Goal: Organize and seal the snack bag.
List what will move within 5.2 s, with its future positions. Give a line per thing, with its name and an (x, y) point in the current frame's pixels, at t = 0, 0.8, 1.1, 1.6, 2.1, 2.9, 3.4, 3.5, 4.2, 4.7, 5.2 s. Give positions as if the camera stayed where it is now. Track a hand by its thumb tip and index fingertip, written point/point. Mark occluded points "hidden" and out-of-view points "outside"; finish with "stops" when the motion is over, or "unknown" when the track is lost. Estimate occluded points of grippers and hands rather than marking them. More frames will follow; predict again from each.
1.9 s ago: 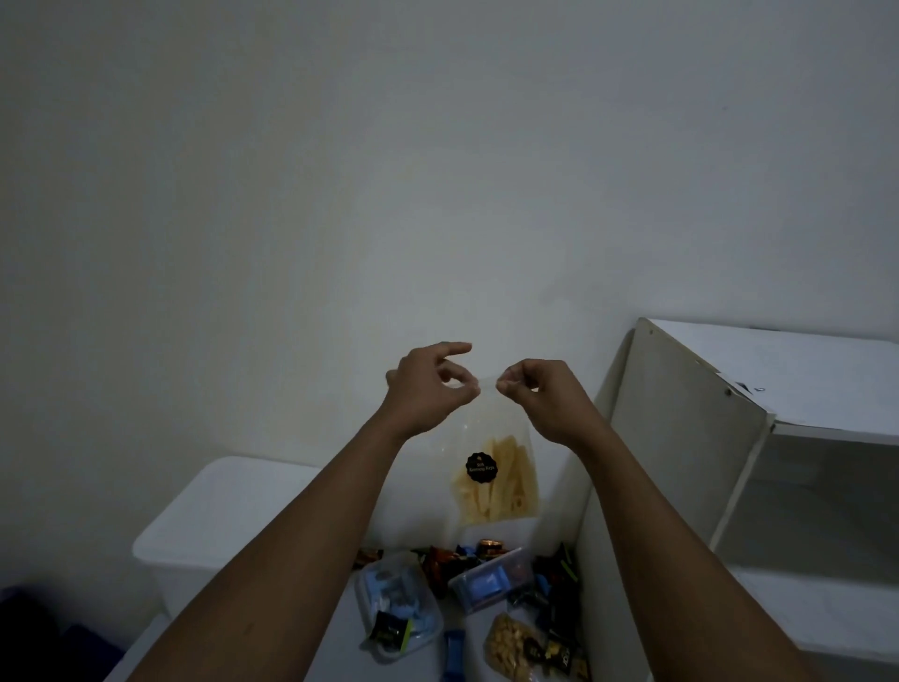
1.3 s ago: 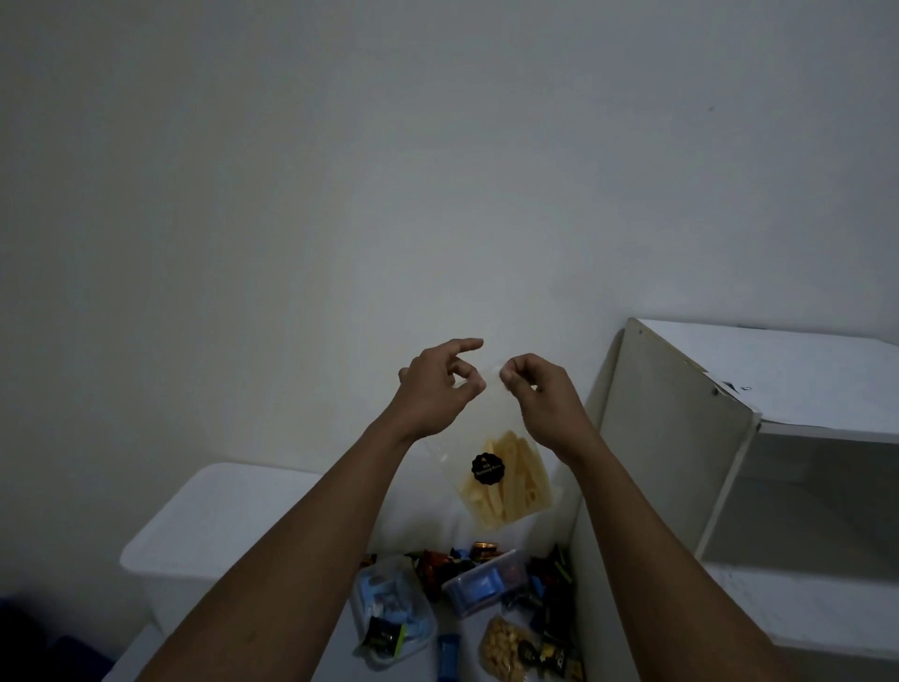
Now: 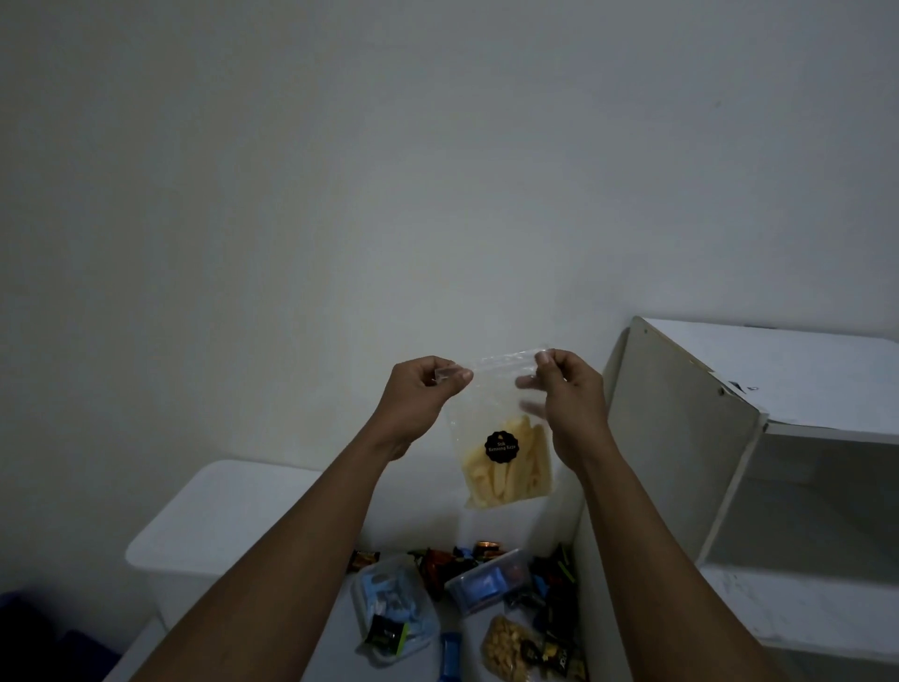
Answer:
clear bag of pale yellow snack sticks: (501, 436) (464, 442) (440, 460) (440, 488) (447, 496) (485, 676) outside outside outside stops
clear bag of golden snack nuggets: (513, 650) (513, 650) (513, 650) (513, 650) (513, 650) (513, 650) (513, 650) (513, 650) (518, 632) (521, 626) (497, 557)
left hand: (467, 374)/(466, 376) (471, 367)/(478, 373) (456, 377)/(463, 380) (445, 409)/(447, 409) (432, 414)/(434, 411) (461, 680)/(447, 665) outside outside (518, 669)/(515, 677) (511, 619)/(502, 590) (503, 512)/(491, 507)
right hand: (542, 353)/(530, 362) (473, 378)/(479, 390) (463, 390)/(461, 400) (481, 439)/(477, 447) (506, 441)/(507, 454) (509, 674)/(522, 669) outside outside (552, 665)/(544, 656) (540, 603)/(531, 575) (533, 512)/(529, 515)

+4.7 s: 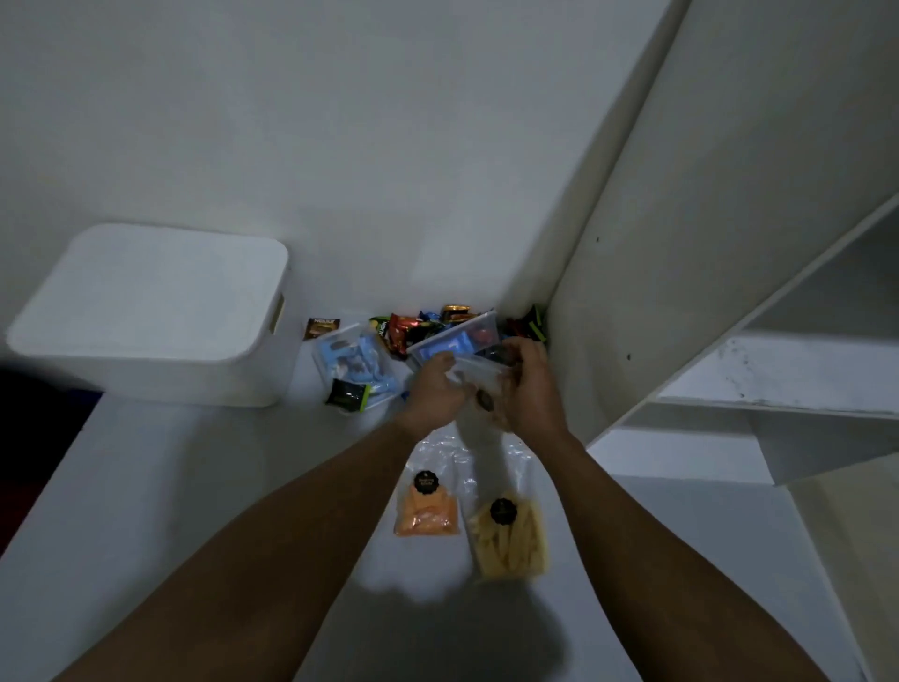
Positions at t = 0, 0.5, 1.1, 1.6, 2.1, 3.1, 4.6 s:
clear bag of golden snack nuggets: (480, 395) (447, 342) (430, 291) (431, 272) (440, 260) (379, 219) (387, 329)
left hand: (471, 387)/(464, 360) (459, 286)/(442, 280) (455, 199)/(457, 138) (445, 179)/(444, 109) (439, 157)/(422, 70) (390, 94)/(367, 24) (365, 242)/(359, 219)
right hand: (503, 373)/(495, 348) (500, 284)/(495, 288) (479, 190)/(462, 202) (492, 169)/(476, 177) (485, 152)/(473, 159) (444, 116)/(442, 123) (426, 316)/(434, 299)

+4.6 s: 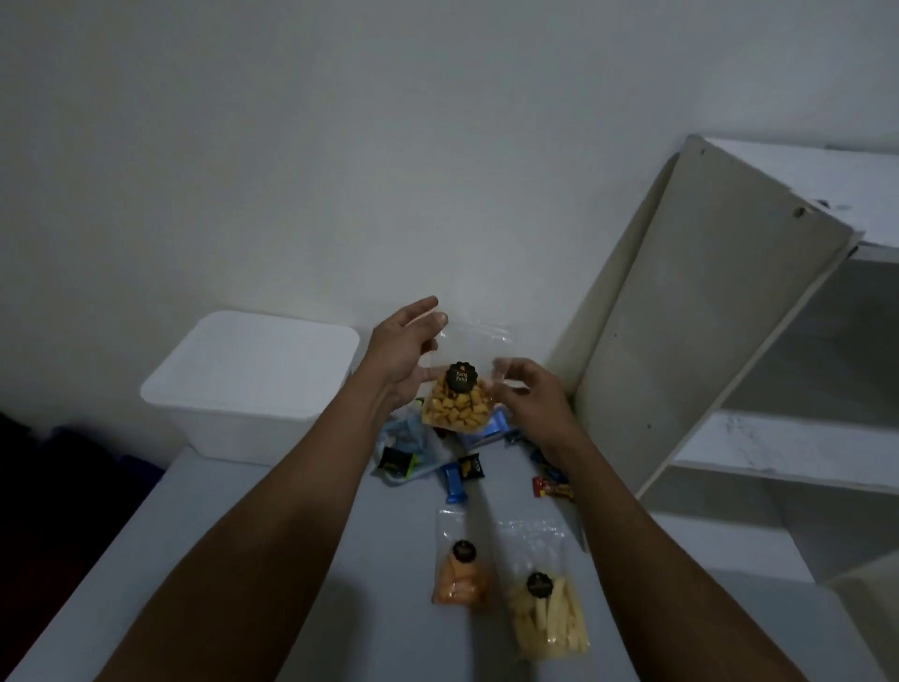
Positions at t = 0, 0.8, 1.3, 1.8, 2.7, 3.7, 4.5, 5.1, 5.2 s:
clear bag of golden snack nuggets: (462, 381) (442, 552) stops
clear bag of dark snacks: hidden hidden (545, 439) (536, 446) (564, 409) (499, 320) (517, 308) (522, 289) (514, 287)
left hand: (447, 320)/(443, 305) (444, 531)/(426, 520) (531, 453)/(530, 447) (524, 464)/(525, 453) (546, 413)/(542, 405) (500, 263)/(496, 263) (541, 221)/(534, 156) (548, 209)/(545, 144) (543, 205)/(543, 137)
right hand: (486, 378)/(491, 366) (483, 516)/(489, 512) (543, 448)/(534, 444) (535, 429)/(532, 428) (567, 433)/(575, 422) (555, 253)/(545, 259) (553, 216)/(543, 218) (568, 203)/(558, 211) (558, 202)/(546, 214)

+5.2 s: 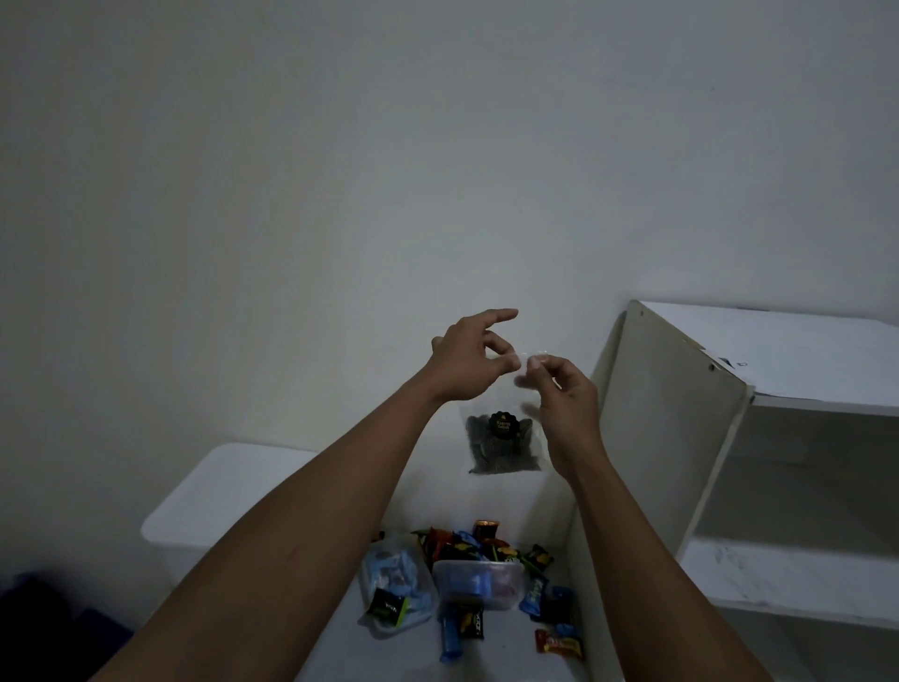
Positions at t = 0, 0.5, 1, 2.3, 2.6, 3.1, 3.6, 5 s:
clear bag of dark snacks: (501, 423) (498, 424) (499, 407) (481, 418) (470, 419) (471, 424) (480, 411) outside
left hand: (520, 359)/(516, 310) (513, 363)/(503, 310) (493, 336)/(473, 306) (496, 344)/(503, 351) (470, 340)/(478, 346) (458, 347)/(466, 351) (452, 346)/(461, 351) outside
right hand: (531, 357)/(523, 366) (519, 362)/(515, 364) (538, 350)/(535, 350) (507, 347)/(513, 365) (508, 360)/(510, 377) (516, 367)/(522, 387) (502, 398)/(511, 380) outside

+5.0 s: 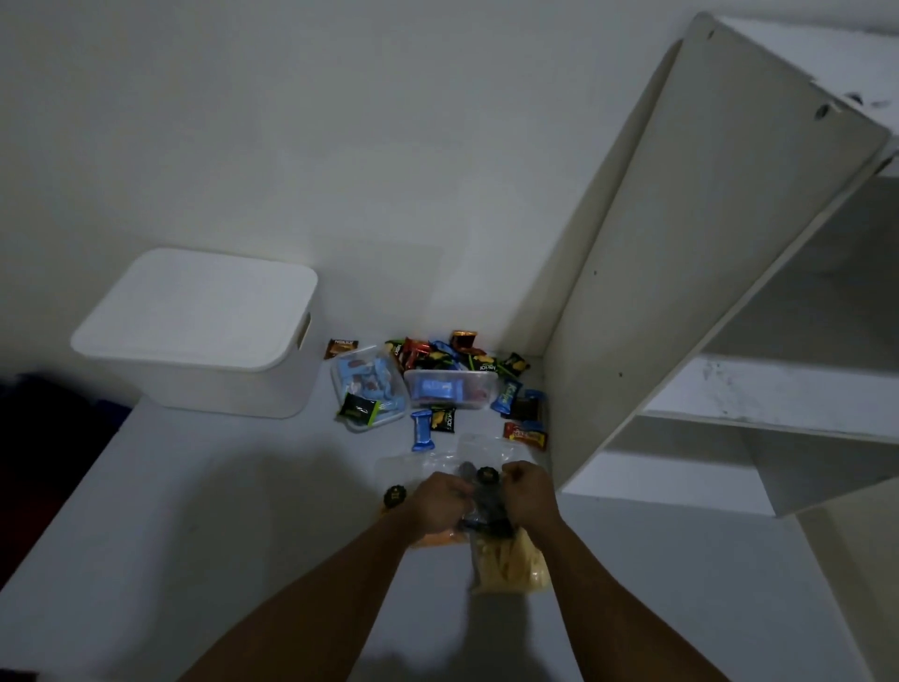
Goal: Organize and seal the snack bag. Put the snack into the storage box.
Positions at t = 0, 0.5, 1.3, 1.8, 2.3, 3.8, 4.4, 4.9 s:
white storage box lid: (199, 308) (199, 308) (212, 319) (190, 285) (180, 283) (126, 456) (190, 551) (190, 538)
left hand: (466, 508)/(475, 501) (308, 370)/(295, 354) (270, 372)/(267, 330) (212, 299)/(218, 274) (225, 309)/(217, 277) (58, 554)/outside (129, 619)/(75, 577) (136, 597)/(112, 563)
right hand: (504, 476)/(493, 479) (370, 387)/(367, 383) (242, 389)/(285, 343) (246, 394)/(284, 350) (272, 269)/(269, 274) (143, 538)/(228, 427) (215, 627)/(285, 553) (233, 615)/(268, 562)

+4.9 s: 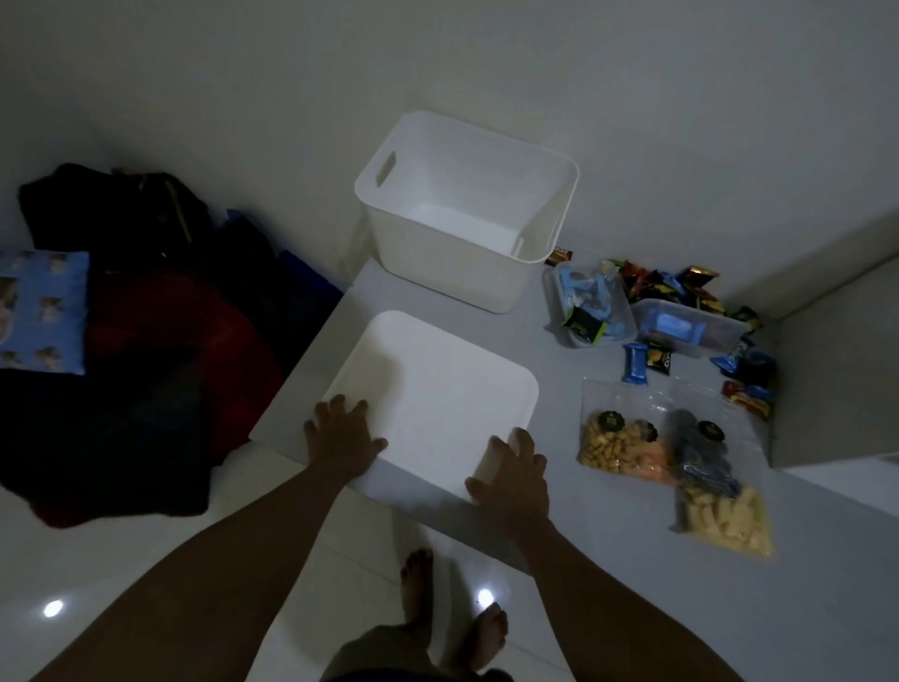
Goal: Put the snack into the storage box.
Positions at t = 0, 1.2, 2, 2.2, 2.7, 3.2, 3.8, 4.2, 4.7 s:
clear bag of golden snack nuggets: (610, 432) (630, 430) (667, 368) (674, 286) (534, 156) (520, 189) (532, 212) hidden hidden
clear bag of dark snacks: (704, 443) (692, 443) (738, 361) (746, 286) (582, 147) (537, 207) (547, 208) (562, 220) (582, 236)
white storage box lid: (431, 402) (459, 403) stops
left hand: (385, 437)/(361, 402) (645, 449)/(612, 409) (658, 354)/(650, 359) (658, 287)/(642, 274) (509, 134)/(512, 153) (524, 193)/(530, 199) (526, 196)/(537, 208) (584, 179)/(581, 196) (697, 421)/(671, 390)
right hand: (468, 480)/(493, 445) (727, 448)/(742, 446) (751, 382)/(761, 365) (767, 276)/(773, 271) (607, 133)/(595, 156) (551, 176)/(534, 189) (580, 159)/(565, 171) (648, 215)/(637, 221) (747, 422)/(753, 441)

